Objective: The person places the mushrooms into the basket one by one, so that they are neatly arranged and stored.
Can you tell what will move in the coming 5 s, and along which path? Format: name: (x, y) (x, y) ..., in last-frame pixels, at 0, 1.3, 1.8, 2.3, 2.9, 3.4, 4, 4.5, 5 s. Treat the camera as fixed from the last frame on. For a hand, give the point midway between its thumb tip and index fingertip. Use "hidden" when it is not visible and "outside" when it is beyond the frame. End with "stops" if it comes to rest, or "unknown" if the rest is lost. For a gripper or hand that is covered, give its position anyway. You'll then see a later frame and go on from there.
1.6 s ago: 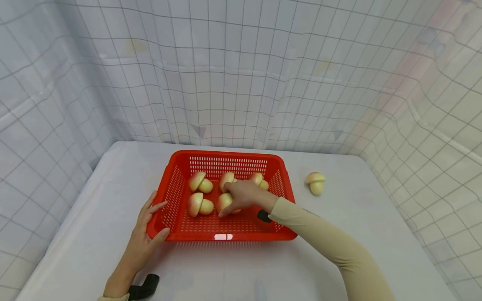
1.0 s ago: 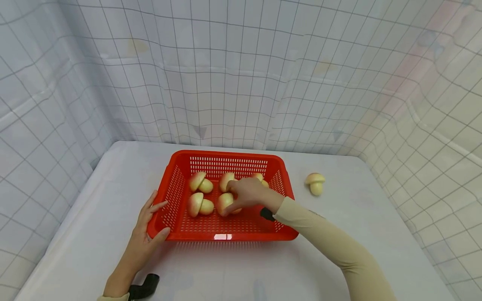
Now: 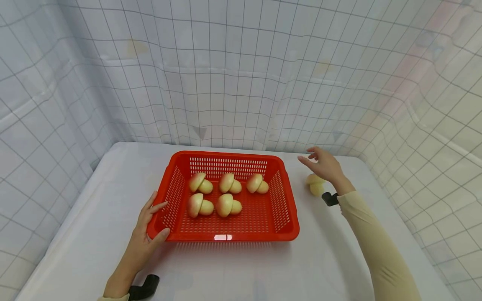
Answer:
pale yellow toy mushroom with pinkish cap: (316, 184) (315, 184) (316, 182) (317, 181) (322, 178) (327, 173) (328, 164) (322, 158) (312, 156)
right hand: (295, 156) (307, 175) (307, 179) (307, 179) (312, 176) (317, 171) (318, 163) (311, 156) (300, 155)

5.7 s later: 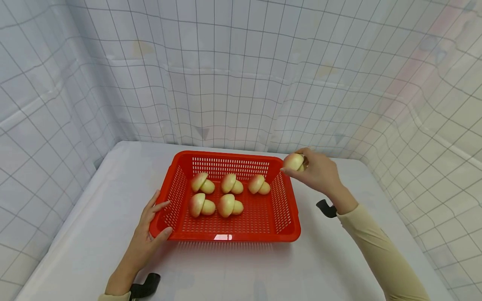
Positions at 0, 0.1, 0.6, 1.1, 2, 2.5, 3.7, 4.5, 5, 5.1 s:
pale yellow toy mushroom with pinkish cap: (295, 163) (293, 165) (280, 169) (270, 176) (259, 193) (256, 199) (257, 204) stops
right hand: (282, 164) (280, 165) (268, 170) (257, 178) (244, 195) (242, 200) (243, 207) stops

